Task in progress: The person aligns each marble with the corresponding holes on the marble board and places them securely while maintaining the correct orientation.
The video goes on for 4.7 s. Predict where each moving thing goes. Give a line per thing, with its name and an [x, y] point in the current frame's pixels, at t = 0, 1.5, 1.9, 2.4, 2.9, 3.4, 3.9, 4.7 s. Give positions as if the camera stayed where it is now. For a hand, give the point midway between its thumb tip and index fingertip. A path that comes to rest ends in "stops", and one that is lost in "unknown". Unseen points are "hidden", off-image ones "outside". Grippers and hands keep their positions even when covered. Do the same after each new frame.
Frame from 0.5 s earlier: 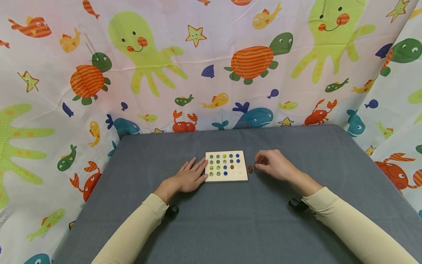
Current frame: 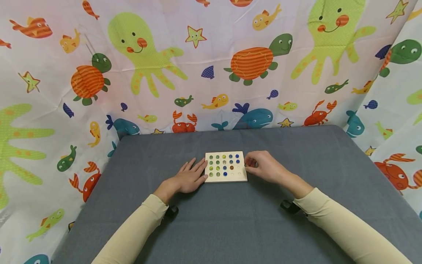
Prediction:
red glass marble: [248, 164] [231, 172] stops
right hand: [246, 166] [231, 175] [231, 174] [237, 170] [253, 166] [257, 166] [253, 171] [254, 171]

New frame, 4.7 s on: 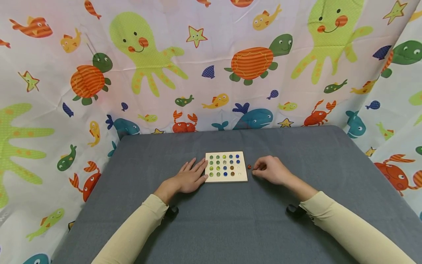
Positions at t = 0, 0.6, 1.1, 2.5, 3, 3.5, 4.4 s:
red glass marble: [253, 169] [251, 166] [244, 165] [239, 167] stops
right hand: [255, 171] [252, 167] [244, 166] [247, 160] [251, 164] [250, 165] [244, 170]

